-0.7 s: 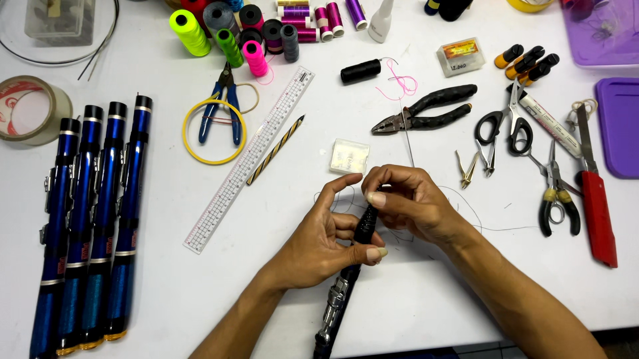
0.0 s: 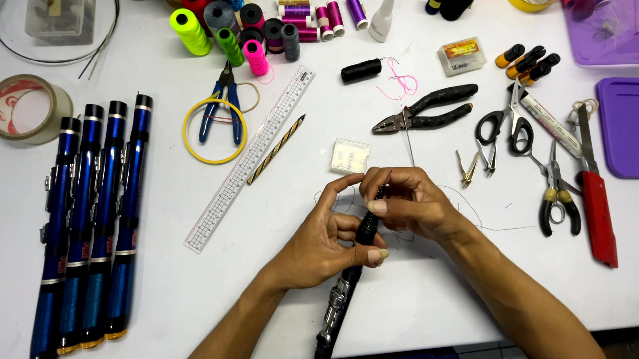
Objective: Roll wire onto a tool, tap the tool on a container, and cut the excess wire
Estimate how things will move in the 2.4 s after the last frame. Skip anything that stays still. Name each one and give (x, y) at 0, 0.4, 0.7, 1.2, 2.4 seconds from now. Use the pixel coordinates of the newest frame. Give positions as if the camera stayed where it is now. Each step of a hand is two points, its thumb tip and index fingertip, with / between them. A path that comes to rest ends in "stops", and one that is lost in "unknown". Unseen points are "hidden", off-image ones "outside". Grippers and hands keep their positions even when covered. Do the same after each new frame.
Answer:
blue and black telescopic fishing rod: (342, 289) (344, 290) (345, 291) (325, 255) (375, 203)
left hand: (381, 256)/(366, 179) (383, 257)/(366, 177) (380, 257)/(364, 175) (341, 184)/(290, 106) (206, 260)/(188, 220)
right hand: (374, 207)/(371, 205) (375, 205)/(374, 206) (375, 210)/(366, 203) (356, 323)/(339, 265) (448, 219)/(445, 200)

